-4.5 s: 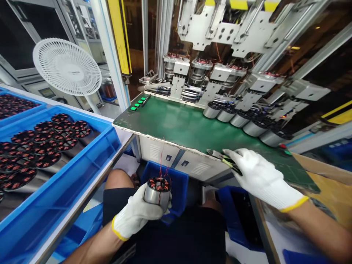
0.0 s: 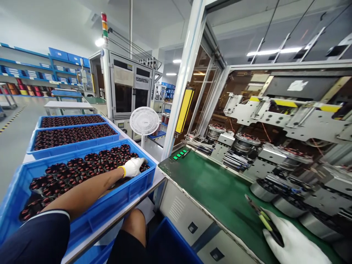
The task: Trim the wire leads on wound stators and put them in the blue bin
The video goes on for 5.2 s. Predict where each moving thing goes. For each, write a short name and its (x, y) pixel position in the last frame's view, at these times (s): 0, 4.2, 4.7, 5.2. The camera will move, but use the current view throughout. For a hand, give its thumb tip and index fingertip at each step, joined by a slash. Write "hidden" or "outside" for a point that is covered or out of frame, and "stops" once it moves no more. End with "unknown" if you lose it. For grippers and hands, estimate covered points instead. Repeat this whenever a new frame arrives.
wire cutters with green and black handles: (263, 219) (248, 143) stops
left hand: (144, 174)/(146, 163) (209, 190)/(211, 181) stops
right hand: (267, 225)/(262, 211) (243, 150)/(240, 145) stops

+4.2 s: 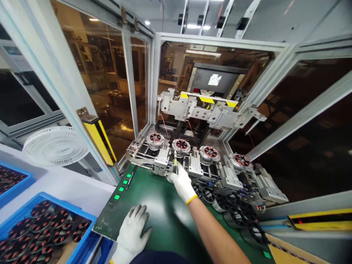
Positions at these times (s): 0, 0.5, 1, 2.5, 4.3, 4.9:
left hand: (149, 225)/(149, 215) (148, 225)/(149, 215) (148, 225)/(149, 215) (149, 227)/(149, 216) (142, 159)/(143, 143) (152, 151)/(158, 136)

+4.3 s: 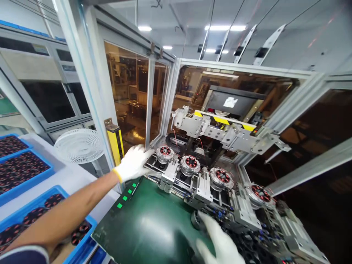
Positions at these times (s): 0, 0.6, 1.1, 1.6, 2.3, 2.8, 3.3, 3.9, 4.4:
copper-wound stator: (165, 151) (164, 153) (167, 146) (147, 201) stops
copper-wound stator: (191, 162) (191, 162) (191, 162) (191, 162) (192, 164) (188, 166) (175, 211) (163, 210) (161, 207)
left hand: (149, 170)/(152, 155) (159, 163)/(167, 149) (164, 149)/(173, 134) (147, 208)/(147, 204) (185, 171)/(191, 159) (184, 173)/(193, 155) (174, 215)/(185, 196) (175, 215)/(180, 203) (216, 192)/(222, 178)

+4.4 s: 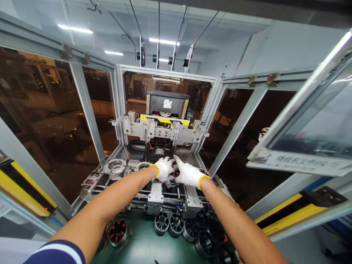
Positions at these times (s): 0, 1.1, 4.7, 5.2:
copper-wound stator: (174, 169) outside hidden hidden
left hand: (169, 187)/(173, 172) outside unknown
right hand: (177, 179)/(177, 156) (132, 257)/(125, 224) unknown

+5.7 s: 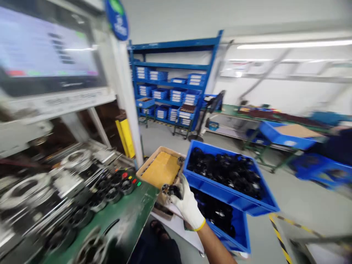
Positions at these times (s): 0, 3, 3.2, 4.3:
unwound steel stator core: (92, 249) outside outside outside
left hand: (99, 225)/(107, 215) outside outside outside

